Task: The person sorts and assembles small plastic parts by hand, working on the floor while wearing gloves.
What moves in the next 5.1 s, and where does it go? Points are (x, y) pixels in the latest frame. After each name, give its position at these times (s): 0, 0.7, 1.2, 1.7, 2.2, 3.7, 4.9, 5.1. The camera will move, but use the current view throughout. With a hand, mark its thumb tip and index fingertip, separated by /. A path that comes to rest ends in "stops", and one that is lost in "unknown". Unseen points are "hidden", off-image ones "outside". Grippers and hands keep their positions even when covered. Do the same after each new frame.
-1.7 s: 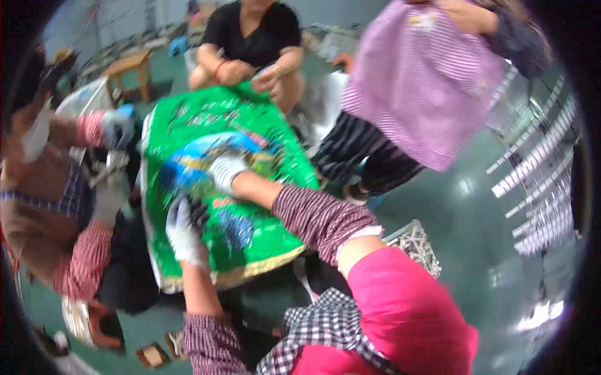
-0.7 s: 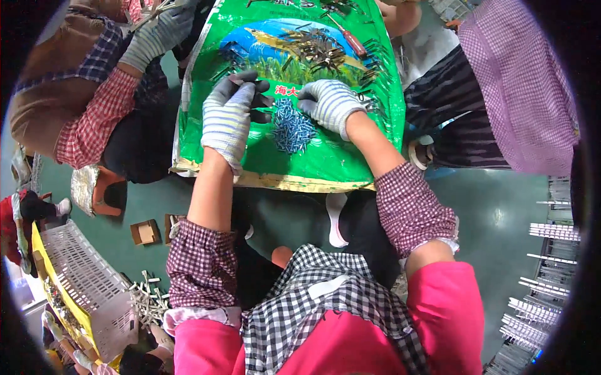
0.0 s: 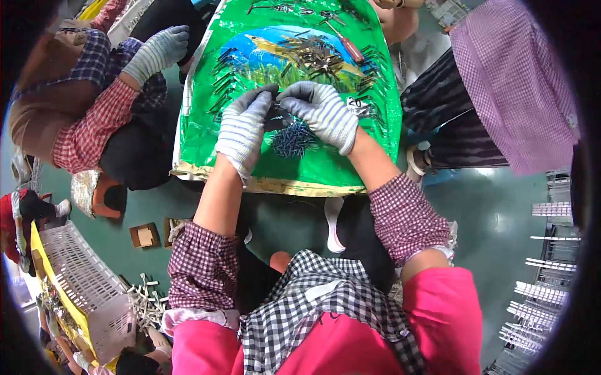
dark metal strip: (275, 103) (308, 121) (326, 123) (269, 118) hidden hidden hidden hidden
left hand: (269, 93)/(277, 88) (302, 122)/(305, 108) (320, 124)/(322, 110) (274, 142)/(242, 105) (282, 154)/(258, 113) (294, 113)/(298, 105) (287, 127)/(282, 116) (275, 127)/(269, 113)
right hand: (281, 105)/(278, 101) (313, 126)/(312, 115) (327, 126)/(324, 119) (279, 102)/(276, 102) (250, 39)/(258, 33) (419, 183)/(417, 179) (397, 128)/(399, 128) (387, 118)/(389, 119)

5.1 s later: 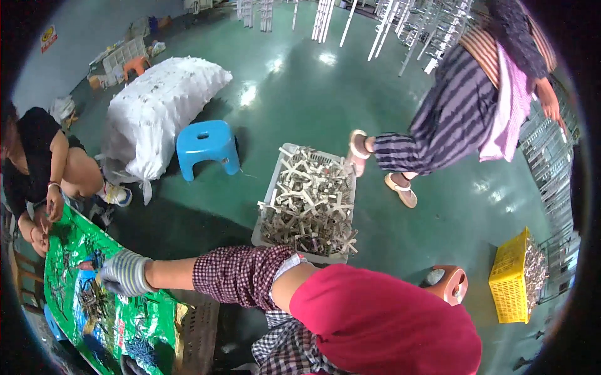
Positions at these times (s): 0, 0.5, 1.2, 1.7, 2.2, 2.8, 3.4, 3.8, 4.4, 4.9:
dark metal strip: hidden hidden (91, 299) (114, 327) (134, 324) (137, 328) (128, 337) (130, 340) (108, 340) (95, 336)
left hand: (128, 362)/(123, 358) (102, 325)/(96, 323) (95, 331)/(88, 328) (108, 339)/(99, 329) (131, 354)/(128, 346) (141, 347)/(129, 336) (126, 338)/(129, 334) (130, 336)/(132, 332) (108, 351)/(99, 343) (101, 341)/(83, 338)
right hand: (114, 288)/(116, 285) (105, 305)/(105, 300) (97, 295)/(94, 292) (108, 319)/(105, 315) (137, 325)/(129, 318) (134, 323)/(133, 320) (128, 333)/(119, 336) (130, 343)/(123, 342) (111, 335)/(110, 333) (97, 330)/(94, 327)

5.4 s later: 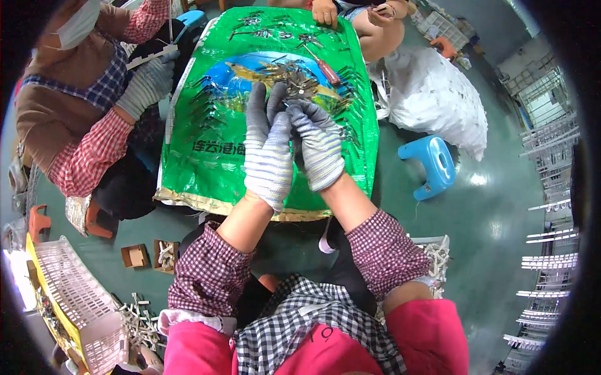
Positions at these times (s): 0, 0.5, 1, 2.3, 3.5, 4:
red-handled screwdriver: (325, 69) (325, 69) (325, 69) hidden (283, 52) (272, 52)
dark metal strip: (286, 107) (283, 117) (286, 125) hidden hidden hidden
left hand: (283, 112)/(262, 85) (287, 123)/(263, 90) (289, 132)/(263, 97) (253, 178)/(239, 135) (282, 175)/(281, 142) (296, 175)/(295, 149)
right hand: (293, 110)/(289, 102) (284, 112)/(284, 110) (284, 123)/(288, 112) (249, 35)/(255, 29) (288, 51)/(288, 44) (287, 63)/(285, 61)

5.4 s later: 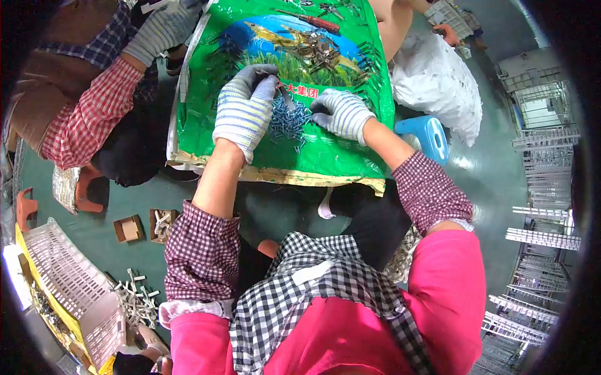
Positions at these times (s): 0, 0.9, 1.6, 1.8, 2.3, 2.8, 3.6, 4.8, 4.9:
dark metal strip: (285, 97) (286, 99) (287, 93) (287, 93) (289, 92) (271, 88) hidden hidden hidden
left hand: (275, 78)/(278, 70) (275, 83)/(278, 75) (276, 79)/(283, 74) (276, 81)/(281, 74) (276, 85)/(282, 73) (265, 85)/(267, 75) (281, 92)/(279, 79) (316, 128)/(308, 124) (315, 124)/(308, 120)
right hand: (318, 117)/(316, 109) (321, 103)/(311, 97) (312, 92)/(311, 87) (295, 88)/(293, 83) (287, 84)/(290, 80) (278, 81)/(271, 71) (237, 29)/(237, 22) (306, 62)/(310, 54) (304, 62)/(309, 54)

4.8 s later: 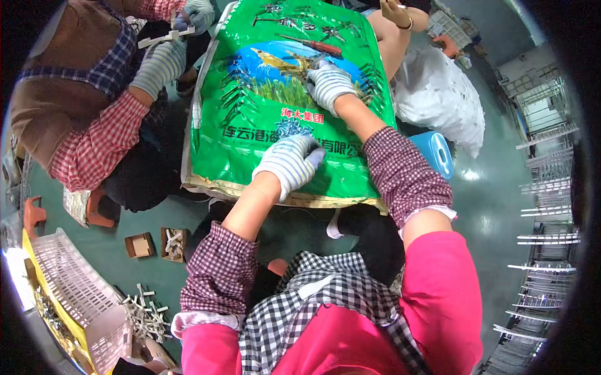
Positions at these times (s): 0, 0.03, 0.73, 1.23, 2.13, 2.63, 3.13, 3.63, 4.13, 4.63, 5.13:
left hand: (320, 152)/(313, 148) (319, 149)/(312, 145) (285, 98)/(284, 96) (274, 104)/(279, 100) (285, 115)/(292, 101) (278, 114)/(284, 98) (290, 123)/(281, 100) (285, 116)/(279, 94) (212, 87)/(209, 77) (224, 72)/(224, 66) (220, 68)/(213, 59)
right hand: (309, 86)/(313, 77) (307, 85)/(312, 77) (291, 124)/(288, 112) (308, 129)/(310, 122) (292, 117)/(292, 113) (284, 116)/(283, 109) (250, 49)/(257, 44) (245, 43)/(254, 37) (394, 127)/(391, 121) (395, 156)/(392, 152) (413, 156)/(410, 153)

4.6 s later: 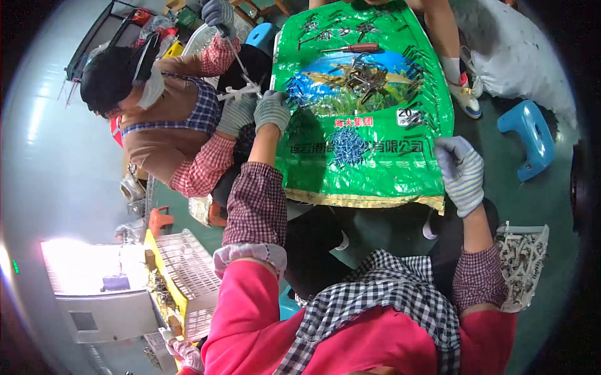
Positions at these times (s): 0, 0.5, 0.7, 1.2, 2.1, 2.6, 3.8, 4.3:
left hand: (284, 101)/(283, 95) (286, 95)/(279, 89) (288, 94)/(281, 88) (289, 92)/(284, 86) (286, 94)/(285, 87) (290, 93)/(290, 85) (287, 89)/(284, 81) (289, 101)/(279, 95)
right hand: (438, 149)/(439, 144) (461, 146)/(460, 141) (458, 147)/(457, 143) (455, 147)/(455, 143) (452, 148)/(452, 143) (451, 147)/(452, 144) (450, 147)/(450, 142) (449, 145)/(448, 140)

